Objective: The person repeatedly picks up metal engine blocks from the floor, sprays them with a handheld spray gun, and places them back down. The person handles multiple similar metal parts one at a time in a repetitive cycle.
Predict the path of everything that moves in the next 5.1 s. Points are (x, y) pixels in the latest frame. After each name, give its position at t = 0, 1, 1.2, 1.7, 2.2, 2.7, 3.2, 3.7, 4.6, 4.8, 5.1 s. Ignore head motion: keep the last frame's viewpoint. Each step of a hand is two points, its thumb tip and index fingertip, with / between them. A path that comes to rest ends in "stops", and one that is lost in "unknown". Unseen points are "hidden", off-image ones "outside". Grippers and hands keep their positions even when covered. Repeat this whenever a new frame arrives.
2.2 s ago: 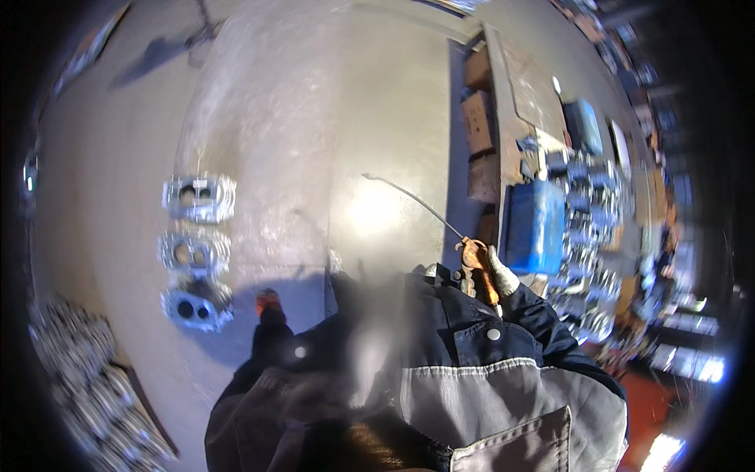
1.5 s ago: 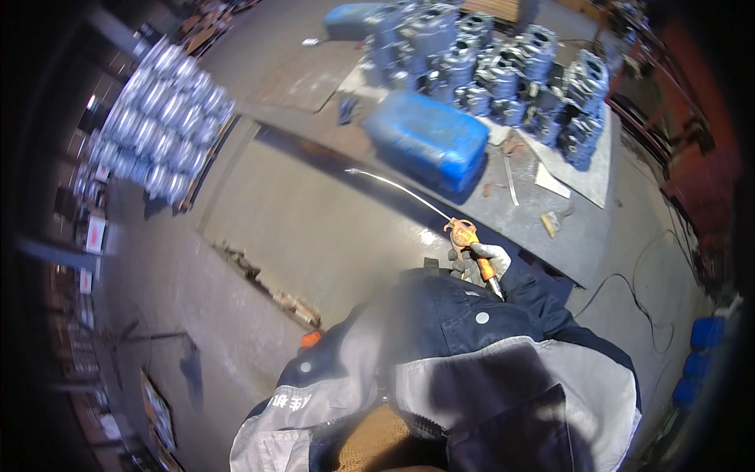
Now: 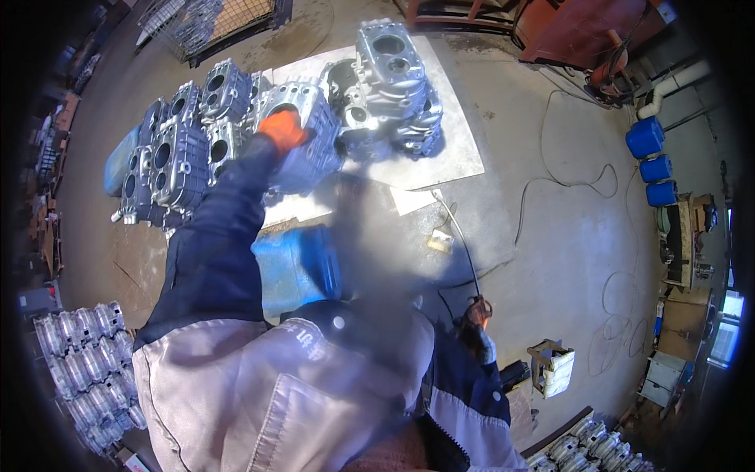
orange spray gun with long nozzle: (479, 312) (352, 297) (337, 317) (369, 302) (435, 318) (420, 292) (426, 284) (410, 282) (420, 294) (424, 298) (438, 301)
silver metal engine block: (297, 130) (275, 273) (272, 273) (268, 284) (272, 280) (269, 275) (270, 275) (269, 276) (269, 275) (271, 275) (275, 281)
left hand: (308, 132)/(291, 127) (294, 282)/(274, 266) (293, 276)/(276, 264) (292, 284)/(276, 271) (287, 286)/(268, 268) (282, 284)/(264, 268) (281, 284)/(262, 270) (279, 287)/(261, 272) (281, 273)/(274, 265) (291, 271)/(287, 261) (279, 309)/(266, 282)
right hand: (471, 332)/(463, 324) (379, 314)/(363, 293) (357, 324)/(349, 307) (377, 308)/(379, 301) (447, 316)/(435, 317) (430, 289)/(422, 298) (440, 277)/(419, 282) (424, 276)/(407, 281) (433, 289)/(417, 294) (436, 291)/(422, 301) (450, 293)/(431, 302)

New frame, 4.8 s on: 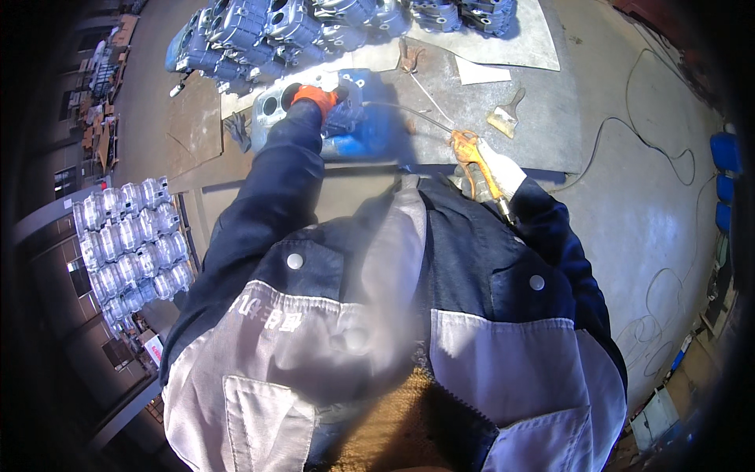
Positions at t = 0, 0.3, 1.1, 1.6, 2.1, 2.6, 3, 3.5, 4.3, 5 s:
orange spray gun with long nozzle: (466, 146) (481, 151) (460, 147) (439, 118) (440, 115) (445, 116) (439, 114) (439, 114) (437, 114) (444, 131)
left hand: (330, 105)/(330, 98) (306, 139)/(300, 110) (295, 145)/(292, 128) (290, 142)/(283, 130) (293, 141)/(288, 130) (293, 143)/(291, 129) (296, 136)/(290, 129) (292, 144)/(287, 134) (292, 154)/(291, 128) (292, 156)/(292, 128)
right hand: (482, 140)/(463, 151) (496, 143)/(473, 151) (470, 138)/(451, 141) (451, 111)/(434, 110) (452, 108)/(435, 108) (456, 106)/(437, 107) (449, 107)/(432, 107) (451, 107)/(431, 108) (448, 103)/(431, 104) (455, 127)/(438, 128)

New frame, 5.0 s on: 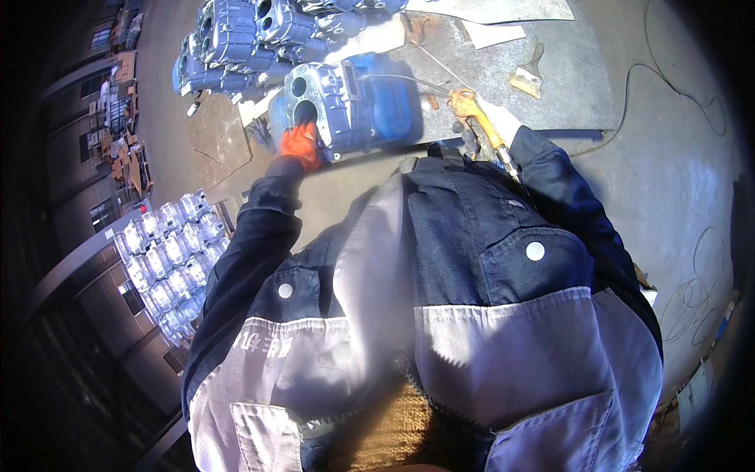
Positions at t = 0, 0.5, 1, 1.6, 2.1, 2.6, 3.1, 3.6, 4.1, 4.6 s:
orange spray gun with long nozzle: (464, 104) (466, 102) (459, 106) (472, 118) (472, 118) (471, 110) (469, 102) (477, 111) (453, 90) (436, 81)
left hand: (315, 154)/(310, 127) (316, 150)/(309, 126) (316, 154)/(308, 126) (315, 156)/(310, 124) (316, 150)/(307, 125) (316, 153)/(308, 127) (312, 147)/(307, 129) (332, 112)/(312, 111) (340, 125)/(321, 110) (292, 108)/(294, 96)
right hand: (474, 97)/(457, 101) (477, 93)/(455, 98) (472, 97)/(454, 101) (483, 108)/(464, 116) (485, 104)/(465, 115) (484, 102)/(465, 116) (479, 90)/(454, 100) (484, 106)/(478, 126) (471, 77)/(445, 82) (455, 81)/(433, 81)

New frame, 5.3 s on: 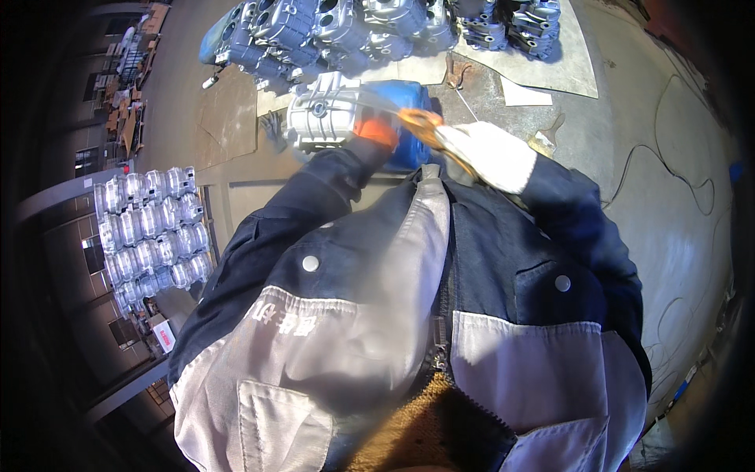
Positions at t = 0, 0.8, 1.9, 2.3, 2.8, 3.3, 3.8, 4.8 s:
orange spray gun with long nozzle: (421, 123) (497, 147) (489, 157) (489, 157) (489, 156) (488, 159) (490, 158) (493, 147)
left hand: (383, 141)/(384, 136) (355, 140)/(354, 134) (352, 143)/(356, 134) (352, 140)/(356, 132) (350, 139)/(355, 132) (353, 140)/(356, 132) (353, 141)/(356, 132) (351, 129)/(354, 122)
right hand: (448, 145)/(444, 146) (517, 142)/(496, 144) (504, 155)/(488, 161) (504, 154)/(487, 162) (504, 150)/(486, 156) (503, 157)/(486, 161) (503, 154)/(485, 159) (506, 151)/(487, 144)

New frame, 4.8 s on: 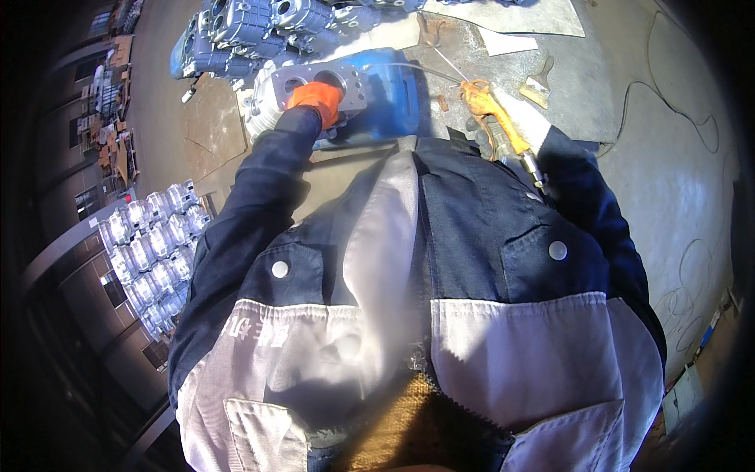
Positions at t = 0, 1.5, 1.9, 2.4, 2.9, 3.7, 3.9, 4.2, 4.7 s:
orange spray gun with long nozzle: (478, 98) (485, 113) (485, 116) (480, 112) (483, 111) (488, 123) (483, 125) (487, 118) (480, 108)
right hand: (493, 100)/(471, 97) (498, 116)/(487, 105) (498, 108)/(483, 112) (496, 98)/(479, 108) (498, 100)/(482, 106) (499, 109)/(483, 125) (499, 110)/(481, 126) (495, 112)/(480, 114) (492, 101)/(478, 107)

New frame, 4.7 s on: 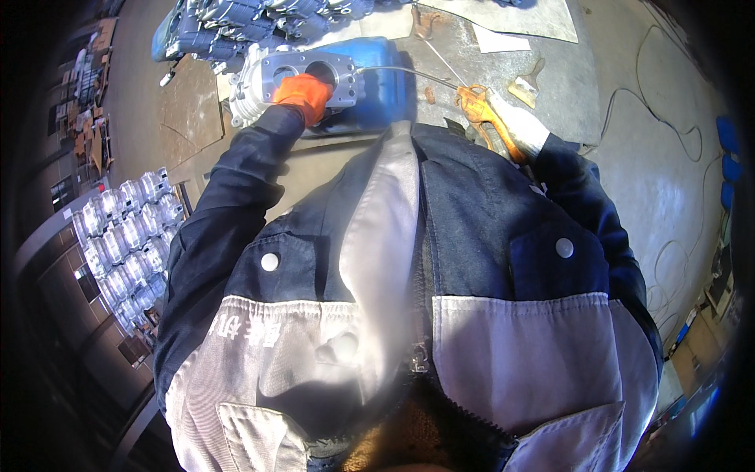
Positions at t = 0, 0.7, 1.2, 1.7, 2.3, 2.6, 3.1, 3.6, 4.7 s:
orange spray gun with long nozzle: (475, 104) (467, 89) (500, 92) (384, 78) (477, 112) (455, 105) (449, 106) (442, 72) (419, 44)
silver metal engine block: (295, 85) (294, 84) (311, 92) (305, 90) (309, 85) (311, 88) (310, 88) (309, 87) (262, 106)
left hand: (316, 106)/(320, 95) (316, 107)/(320, 96) (285, 85)/(282, 78) (312, 125)/(281, 100) (289, 100)/(284, 98) (302, 99)/(292, 93) (303, 100)/(294, 96) (308, 96)/(292, 93) (289, 109)/(271, 98)
right hand: (489, 98)/(473, 103) (483, 76)/(461, 84) (516, 86)/(490, 94) (385, 75)/(399, 98) (490, 97)/(469, 108) (468, 94)/(457, 113) (462, 99)/(456, 113) (446, 75)/(463, 88) (420, 35)/(415, 46)

